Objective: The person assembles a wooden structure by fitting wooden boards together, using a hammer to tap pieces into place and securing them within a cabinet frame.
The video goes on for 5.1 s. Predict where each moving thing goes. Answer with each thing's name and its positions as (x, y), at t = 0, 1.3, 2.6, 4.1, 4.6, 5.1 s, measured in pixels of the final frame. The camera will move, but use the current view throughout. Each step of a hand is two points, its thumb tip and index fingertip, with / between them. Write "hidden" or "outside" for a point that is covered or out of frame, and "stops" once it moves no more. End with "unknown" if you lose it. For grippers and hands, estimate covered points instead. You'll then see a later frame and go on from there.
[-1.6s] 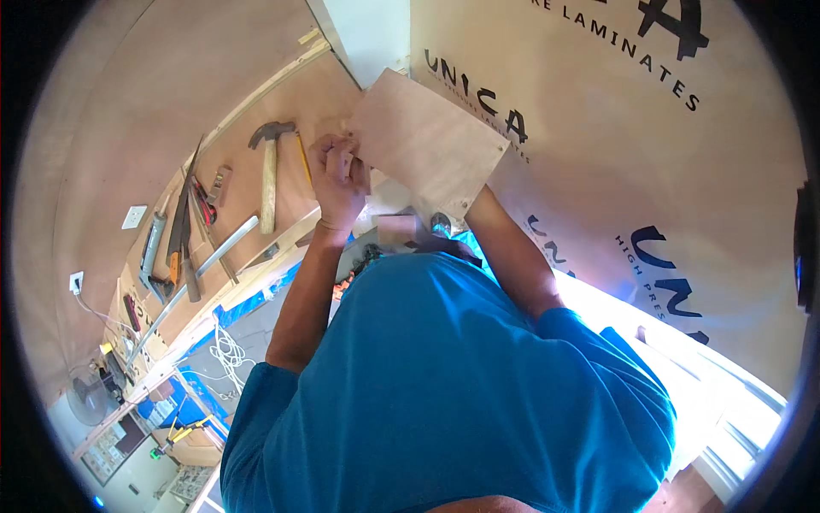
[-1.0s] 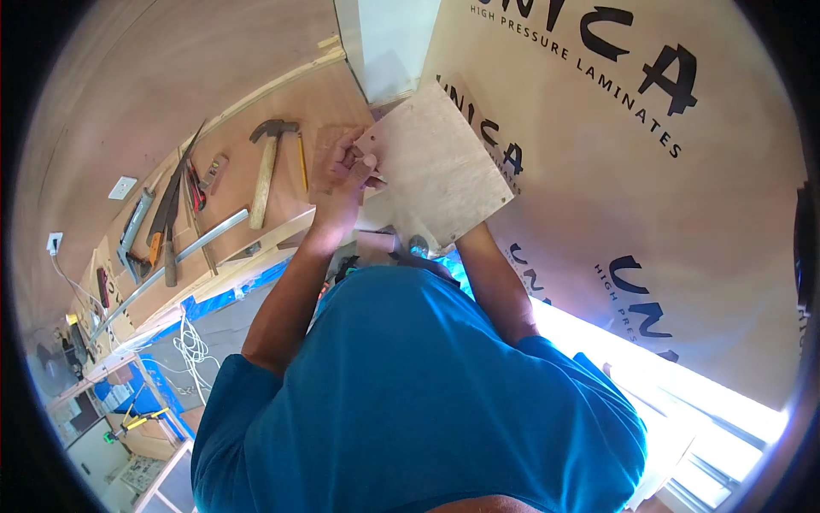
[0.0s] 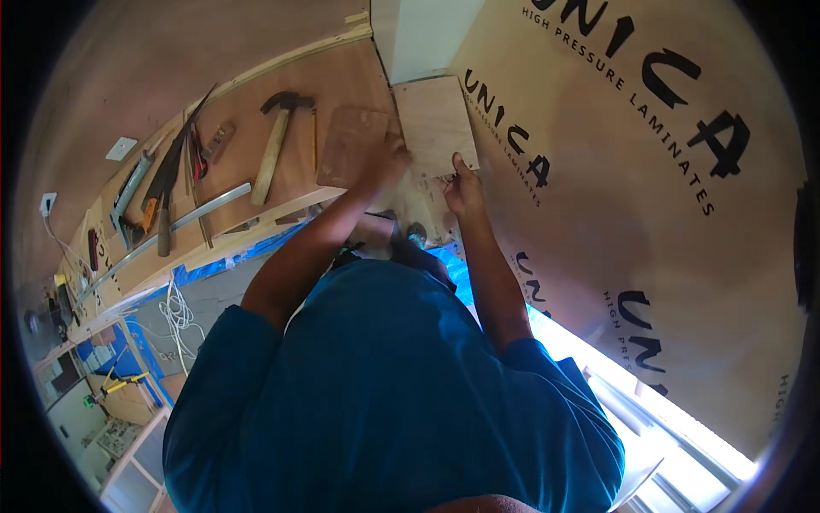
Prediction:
left hand: (410, 161)/(410, 146) (408, 125)/(400, 93) (414, 124)/(422, 97) (422, 102)/(425, 86) (366, 151)/(363, 131) (406, 135)/(398, 101)
right hand: (455, 155)/(450, 147) (422, 148)/(421, 152) (410, 168)/(413, 163) (443, 163)/(440, 165) (407, 98)/(426, 83) (415, 107)/(432, 87)

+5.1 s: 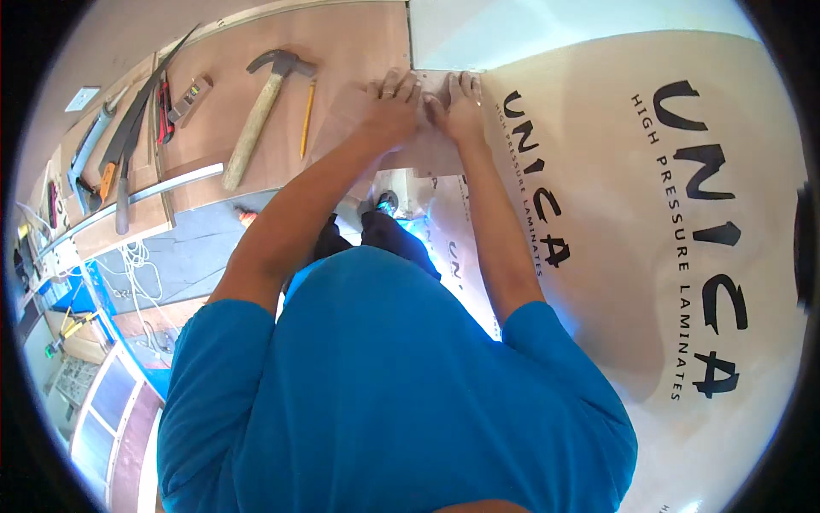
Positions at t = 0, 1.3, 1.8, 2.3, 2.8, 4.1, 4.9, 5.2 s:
reddish-brown plywood board: (346, 118) (346, 118) (346, 118) (346, 118) (346, 118) (346, 118) (344, 155) (327, 262)
left hand: (414, 127)/(417, 84) (415, 118)/(415, 73) (432, 130)/(433, 94) (323, 274)/(314, 263) (290, 226)/(283, 212) (313, 146)/(324, 161) (317, 183)/(320, 178) (290, 272)/(294, 259)
right hand: (434, 97)/(459, 77) (431, 99)/(452, 71) (430, 104)/(446, 72) (422, 117)/(441, 88) (418, 286)/(427, 286) (376, 291)/(374, 292) (426, 288)/(429, 289) (419, 274)/(415, 266)

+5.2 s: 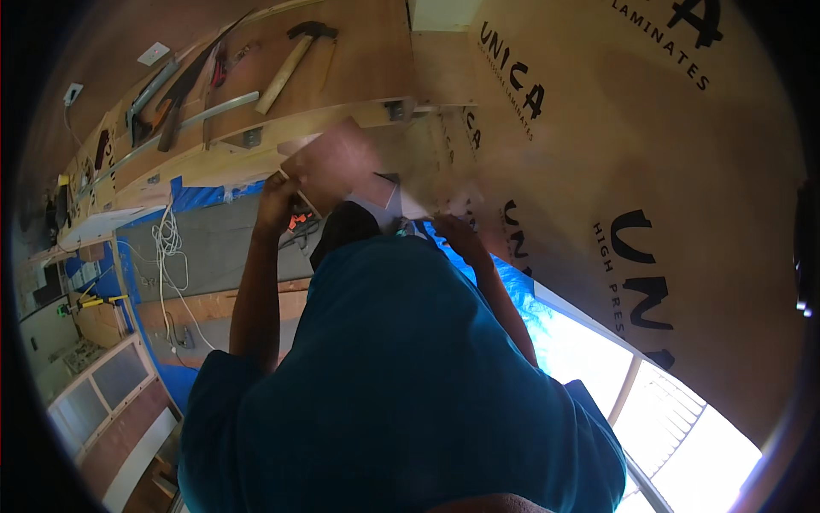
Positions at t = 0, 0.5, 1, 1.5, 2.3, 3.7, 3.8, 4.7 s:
reddish-brown plywood board: (336, 167) (416, 207) (442, 157) (454, 125) (470, 96) (469, 89) (470, 90) (476, 91)
left hand: (300, 174)/(307, 167) (379, 215)/(382, 210) (402, 159)/(403, 148) (414, 139)/(415, 129) (429, 123)/(428, 117) (428, 109)/(425, 102) stops
right hand: (435, 227)/(433, 226) (436, 207)/(430, 202) (442, 157)/(448, 141) (448, 130)/(469, 117) (455, 131)/(448, 124) (455, 110)/(456, 94) (454, 112)/(455, 95) (458, 113)/(461, 97)

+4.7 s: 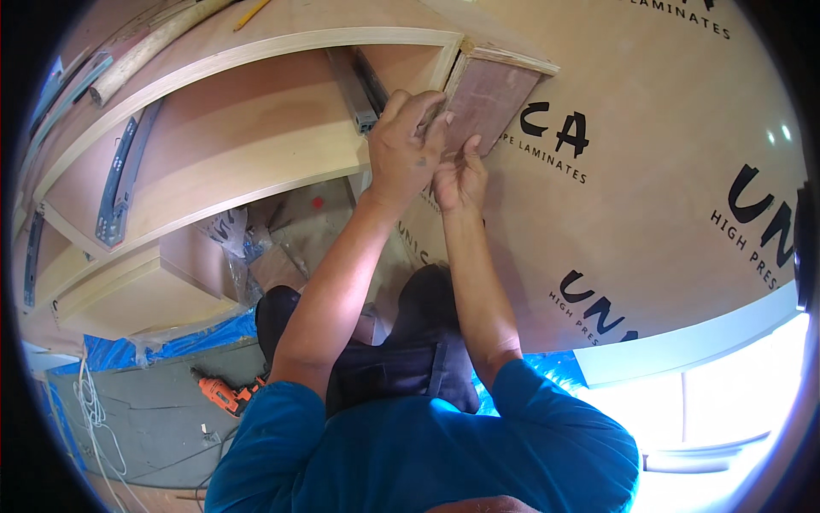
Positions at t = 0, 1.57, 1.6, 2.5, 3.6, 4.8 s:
left hand: (445, 117)/(441, 98) (441, 118)/(436, 98) (441, 118)/(435, 99) (445, 118)/(439, 98) (412, 174)/(415, 171) (429, 159)/(431, 150)
right hand: (478, 134)/(470, 114) (474, 136)/(466, 114) (474, 137)/(467, 114) (477, 136)/(470, 113) (479, 132)/(468, 114) (476, 144)/(462, 134)

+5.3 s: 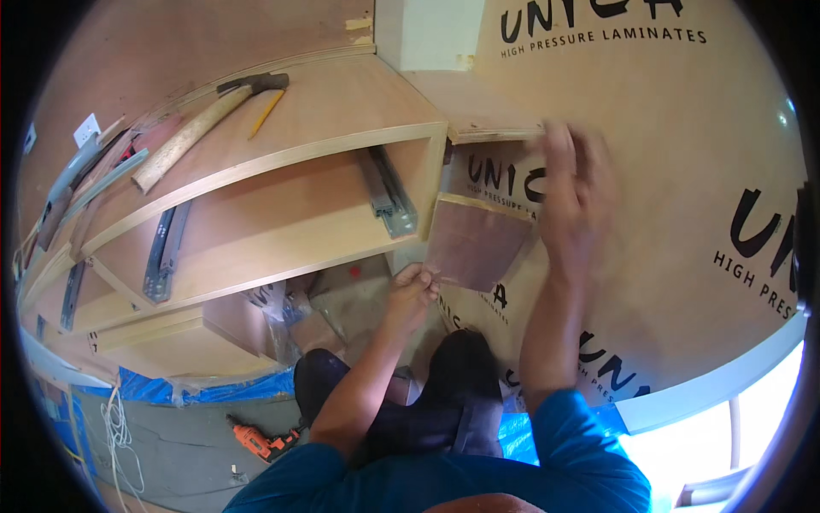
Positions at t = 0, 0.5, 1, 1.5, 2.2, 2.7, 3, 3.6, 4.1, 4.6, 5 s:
reddish-brown plywood board: (477, 244) (465, 272) (422, 333) (437, 318) (431, 319) (423, 323) (419, 328) (403, 315) (407, 314) (491, 284) (486, 268)
left hand: (427, 274)/(429, 271) (421, 296)/(419, 295) (382, 350)/(382, 351) (395, 340)/(394, 341) (381, 344)/(387, 338) (375, 348)/(376, 345) (371, 353)/(373, 355) (362, 345)/(364, 347) (364, 350)/(370, 350) (357, 277)/(362, 264) (197, 124)/(179, 124)
right hand: (546, 131)/(542, 128) (480, 64)/(495, 58) (584, 73)/(556, 50) (516, 76)/(515, 51) (425, 70)/(398, 66) (425, 59)/(398, 49) (432, 67)/(405, 62) (426, 75)/(402, 56) (550, 178)/(553, 122) (527, 281)/(519, 253) (514, 264)/(502, 248)

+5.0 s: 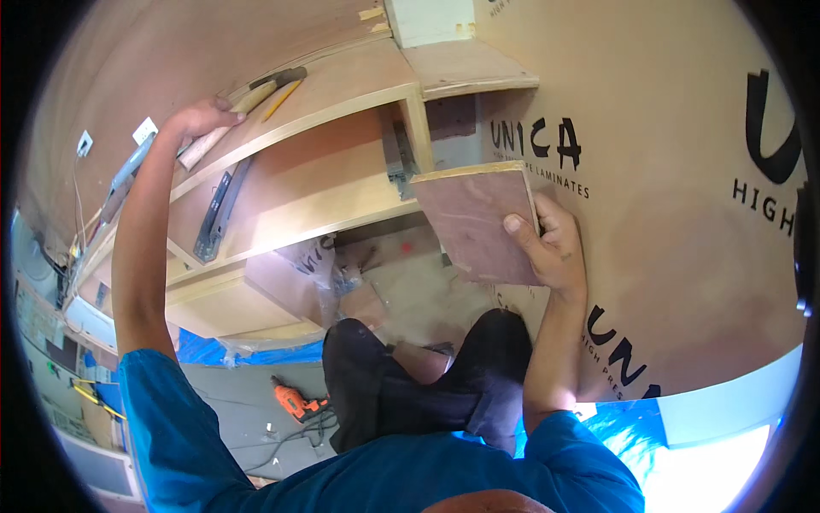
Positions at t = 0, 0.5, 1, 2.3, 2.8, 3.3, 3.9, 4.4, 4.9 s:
reddish-brown plywood board: (480, 223) (471, 232) (422, 176) hidden (416, 168) (420, 166) stops
claw hammer with wooden handle: (243, 106) (254, 23) (341, 24) (367, 18) (398, 21) (411, 19) (374, 24) (385, 17) (401, 23)
left hand: (239, 116)/(226, 117) (237, 55)/(226, 36) (322, 42)/(325, 14) (349, 41)/(347, 21) (381, 34)/(384, 20) (394, 34)/(393, 17) (356, 48)/(359, 28) (367, 36)/(367, 19) (378, 36)/(379, 20)
right hand: (508, 219)/(502, 205) (492, 236)/(487, 214) (435, 161)/(428, 133) unknown

